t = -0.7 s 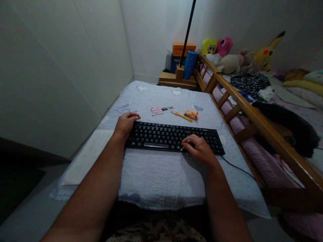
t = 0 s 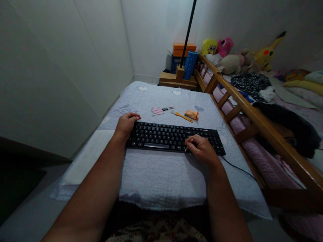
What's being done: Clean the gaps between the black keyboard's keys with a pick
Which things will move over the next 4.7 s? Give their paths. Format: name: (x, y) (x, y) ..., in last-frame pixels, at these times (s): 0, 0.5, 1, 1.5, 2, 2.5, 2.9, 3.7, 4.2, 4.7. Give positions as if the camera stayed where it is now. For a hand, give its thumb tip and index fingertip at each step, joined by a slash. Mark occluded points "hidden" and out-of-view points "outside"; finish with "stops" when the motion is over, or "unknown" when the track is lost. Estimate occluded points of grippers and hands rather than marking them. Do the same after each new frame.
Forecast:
thin white-tipped cleaning pick: (189, 145) (188, 146) (186, 145) (186, 143) (186, 143) (185, 143) (184, 141) (181, 142) stops
right hand: (188, 143)/(185, 146) (186, 143)/(184, 146) (184, 143)/(182, 146) (185, 142)/(182, 143) (185, 140)/(182, 142) (184, 140)/(181, 142) (182, 140)/(179, 142) (180, 141)/(176, 143) stops

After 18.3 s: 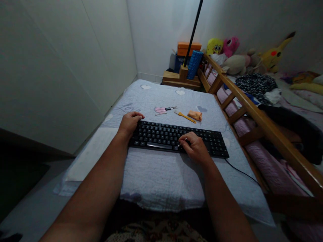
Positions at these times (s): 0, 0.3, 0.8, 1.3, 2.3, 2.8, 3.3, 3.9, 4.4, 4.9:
thin white-tipped cleaning pick: (183, 142) (182, 142) (179, 142) (177, 143) (177, 144) stops
right hand: (182, 141)/(179, 143) (181, 141)/(178, 143) (178, 141)/(175, 143) (176, 142)/(173, 145) stops

